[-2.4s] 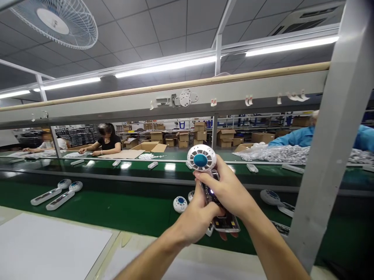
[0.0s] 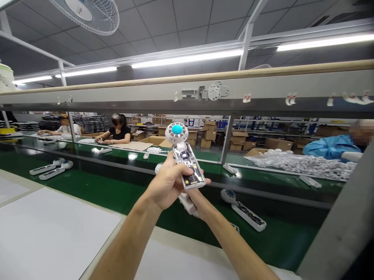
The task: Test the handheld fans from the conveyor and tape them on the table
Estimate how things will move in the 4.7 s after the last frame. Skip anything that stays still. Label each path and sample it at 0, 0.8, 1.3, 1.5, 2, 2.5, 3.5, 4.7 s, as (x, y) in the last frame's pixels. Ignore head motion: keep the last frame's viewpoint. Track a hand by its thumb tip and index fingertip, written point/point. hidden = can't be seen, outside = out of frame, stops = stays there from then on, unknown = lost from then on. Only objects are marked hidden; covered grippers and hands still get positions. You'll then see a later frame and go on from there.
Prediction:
white handheld fan with blue center: (185, 156) (122, 174) (131, 183) (134, 186) (140, 192) stops
white handheld fan with blue center: hidden (222, 150) (231, 146) (228, 146) (190, 159) (178, 156) (186, 153) (185, 155)
white handheld fan with blue center: hidden (217, 171) (223, 168) (222, 168) (203, 189) (217, 173) (225, 156) (237, 156)
left hand: (196, 170)/(188, 151) (173, 162)/(161, 163) unknown

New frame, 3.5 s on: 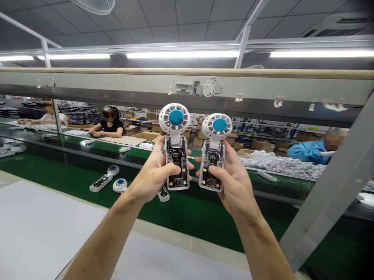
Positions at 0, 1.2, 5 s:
white handheld fan with blue center: (214, 153) (225, 153) hidden
white handheld fan with blue center: (122, 187) (122, 187) (77, 128)
left hand: (185, 166)/(176, 138) (186, 165)/(178, 143) (69, 131)/(66, 117)
right hand: (208, 162)/(218, 136) (217, 165)/(225, 136) unknown

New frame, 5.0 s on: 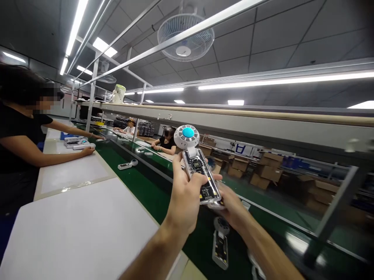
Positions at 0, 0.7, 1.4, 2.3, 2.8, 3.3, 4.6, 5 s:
white handheld fan with blue center: (196, 163) (355, 247) (354, 244) (359, 249) (307, 264) (273, 234) (243, 245) (243, 245)
white handheld fan with blue center: (220, 243) (220, 243) (220, 243) (220, 243) (220, 243) (220, 243) (161, 188) (216, 170)
left hand: (210, 175)/(191, 152) outside outside outside outside/(337, 243) (311, 253)/(299, 243) (174, 185)/(165, 187) (213, 179)/(216, 181)

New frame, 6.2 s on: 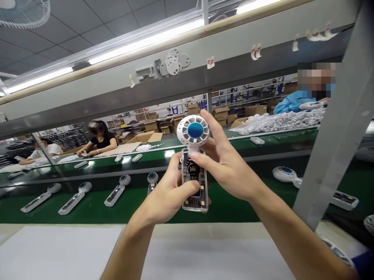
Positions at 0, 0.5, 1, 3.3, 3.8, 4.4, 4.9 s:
white handheld fan with blue center: (195, 163) (193, 162) (193, 162) (156, 164) (164, 189) (72, 209) (72, 209)
white handheld fan with blue center: hidden hidden hidden (221, 196) (208, 198) (197, 180) (147, 160)
left hand: (202, 180)/(197, 156) (197, 179)/(194, 151) (198, 180)/(195, 153) (167, 162)/(161, 161) (164, 185)/(161, 177) (205, 179)/(198, 173) (147, 156)/(152, 151)
right hand: (193, 154)/(201, 110) (193, 152)/(203, 109) (193, 151)/(203, 109) (206, 197)/(199, 176) (200, 199)/(191, 178) (191, 169)/(193, 153) (197, 152)/(191, 138)

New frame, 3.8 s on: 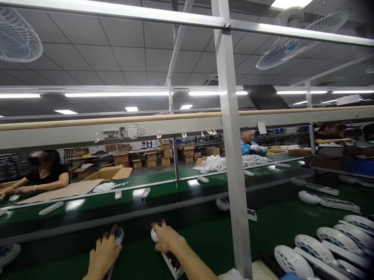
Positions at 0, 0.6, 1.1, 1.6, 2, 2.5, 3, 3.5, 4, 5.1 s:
white handheld fan with blue center: (115, 247) outside stops
white handheld fan with blue center: (167, 252) (154, 229) (98, 209) (65, 210) (69, 205) (98, 199) (113, 200) (119, 202) (116, 202) (114, 200)
white handheld fan with blue center: (230, 207) (230, 207) (230, 207) (204, 216) (198, 217) (148, 178) (155, 188) (154, 192) (155, 191) (158, 187)
left hand: (117, 242)/(116, 228) (161, 227)/(157, 219) (99, 204)/(107, 197) (60, 215)/(75, 197) (69, 216)/(79, 191) (99, 217)/(100, 189) (118, 220)/(114, 188) (121, 226)/(123, 195) (120, 225)/(122, 195) (118, 224)/(122, 193)
right hand: (159, 255)/(152, 225) (149, 215)/(153, 196) (145, 201)/(143, 187) (193, 210)/(197, 205) (197, 218)/(201, 215) (151, 188)/(146, 186) (149, 211)/(154, 182) (149, 212)/(153, 177) (149, 213)/(154, 176) (154, 207)/(160, 173)

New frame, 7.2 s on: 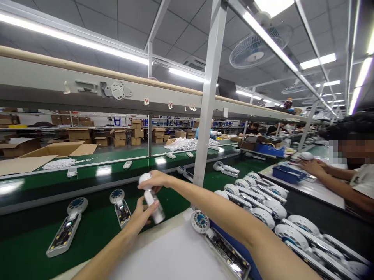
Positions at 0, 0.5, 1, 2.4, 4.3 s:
white handheld fan with blue center: (151, 198) (106, 173) (85, 160) (100, 154) (28, 180)
white handheld fan with blue center: (186, 173) (180, 175) (141, 151) (135, 149) (171, 162)
left hand: (156, 198)/(149, 196) (111, 167)/(111, 168) (98, 164)/(95, 150) (114, 169)/(101, 146) (82, 165)/(69, 169)
right hand: (142, 184)/(146, 184) (176, 177)/(181, 175) (140, 151)/(139, 154) (138, 167)/(139, 143) (147, 163)/(147, 164)

